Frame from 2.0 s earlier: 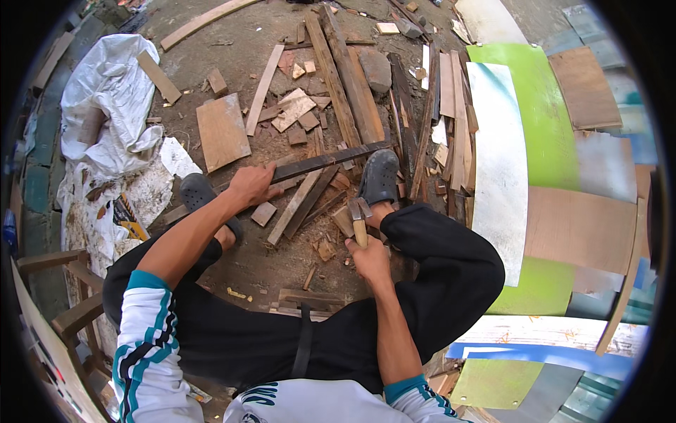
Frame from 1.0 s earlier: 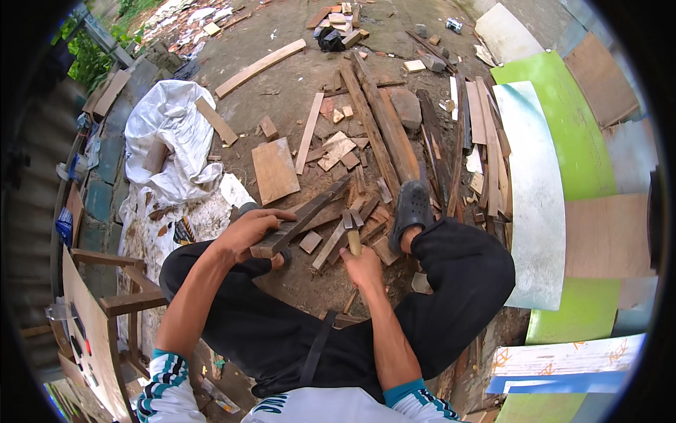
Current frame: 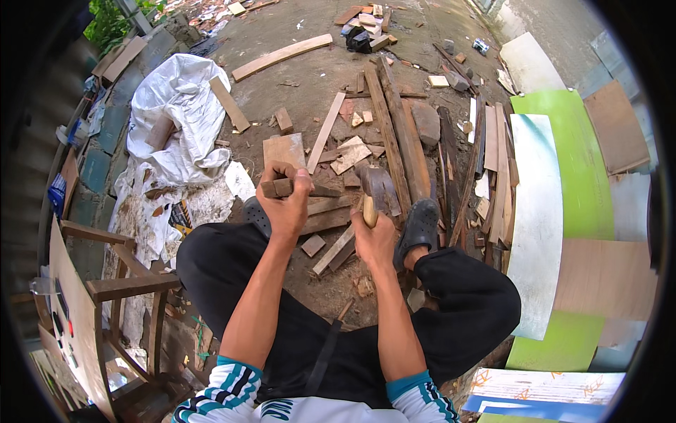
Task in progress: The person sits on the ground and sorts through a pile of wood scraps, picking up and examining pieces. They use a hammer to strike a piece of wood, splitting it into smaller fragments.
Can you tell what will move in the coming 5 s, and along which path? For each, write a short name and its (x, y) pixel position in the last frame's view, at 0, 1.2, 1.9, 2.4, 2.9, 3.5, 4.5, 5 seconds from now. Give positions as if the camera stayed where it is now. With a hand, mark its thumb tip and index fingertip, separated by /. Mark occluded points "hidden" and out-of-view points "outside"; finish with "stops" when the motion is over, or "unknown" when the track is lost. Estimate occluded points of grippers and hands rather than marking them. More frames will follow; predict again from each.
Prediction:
long dark wooden strip: (300, 189) (287, 187) (309, 217) (325, 219) (312, 220) (309, 220) (305, 228) (304, 227)
claw hammer with wooden handle: (370, 214) (358, 219) (416, 252) (409, 264) (374, 264) (366, 264) (356, 262) (366, 262)
left hand: (298, 169)/(295, 178) (275, 164)/(273, 175) (256, 152)/(262, 169) (275, 162)/(285, 176) (272, 177)/(276, 184) (273, 181)/(279, 190) (264, 188)/(271, 197) (263, 188)/(270, 197)
right hand: (353, 213)/(358, 228) (347, 224)/(349, 231) (405, 247)/(408, 255) (394, 266)/(400, 276) (361, 262)/(366, 272) (354, 259)/(358, 267) (349, 252)/(354, 261) (356, 251)/(357, 261)

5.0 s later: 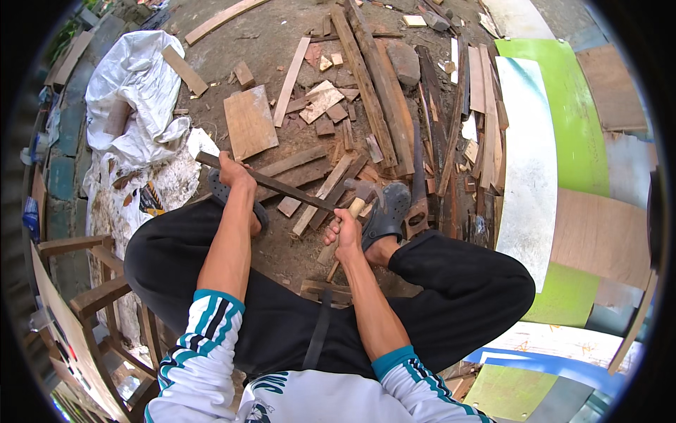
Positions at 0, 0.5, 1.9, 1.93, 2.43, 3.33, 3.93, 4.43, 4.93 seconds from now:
right hand: (337, 207)/(340, 218) (328, 216)/(330, 224) (340, 207)/(339, 217) (336, 208)/(336, 217) (342, 207)/(339, 218) (325, 214)/(326, 221) (327, 213)/(330, 221) (330, 210)/(332, 218) (326, 218)/(328, 226)

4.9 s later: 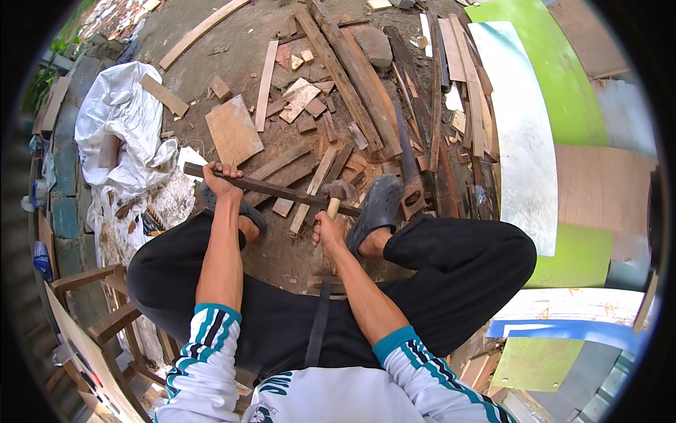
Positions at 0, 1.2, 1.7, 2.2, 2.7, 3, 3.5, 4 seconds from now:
long dark wooden strip: (270, 189) (282, 167) (280, 161) (287, 162) (285, 170) (283, 169) (280, 172) (275, 178)
claw hammer with wooden handle: (332, 213) (368, 220) (357, 219) (368, 213) (349, 215) (374, 207) (376, 199) (356, 213)
left hand: (211, 159)/(219, 168) (237, 118)/(250, 132) (249, 114)/(258, 127) (255, 116)/(264, 127) (243, 133)/(255, 142) (247, 130)/(253, 140) (243, 132)/(245, 144) (233, 141)/(235, 153)
right hand: (317, 212)/(321, 220) (357, 211)/(362, 222) (344, 211)/(347, 222) (349, 206)/(352, 218) (344, 205)/(349, 215) (353, 199)/(356, 210) (358, 191)/(362, 201) (344, 204)/(348, 214)

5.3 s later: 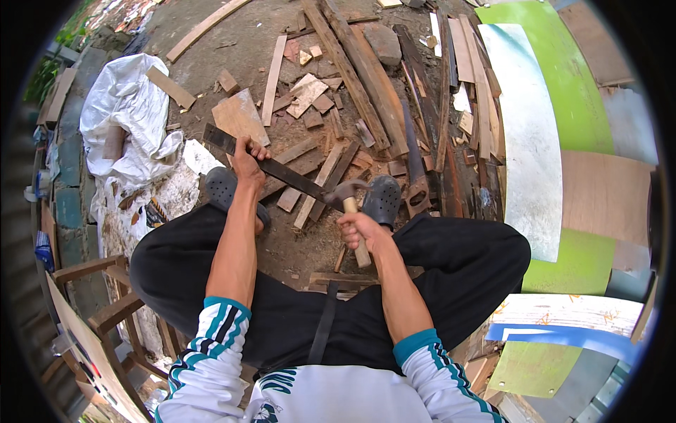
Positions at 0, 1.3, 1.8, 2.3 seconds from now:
claw hammer with wooden handle: (353, 218) (352, 215) (338, 222) (343, 219)
right hand: (341, 219)/(351, 222) (341, 210)/(351, 217) (329, 218)/(337, 226) (336, 213)/(345, 222)

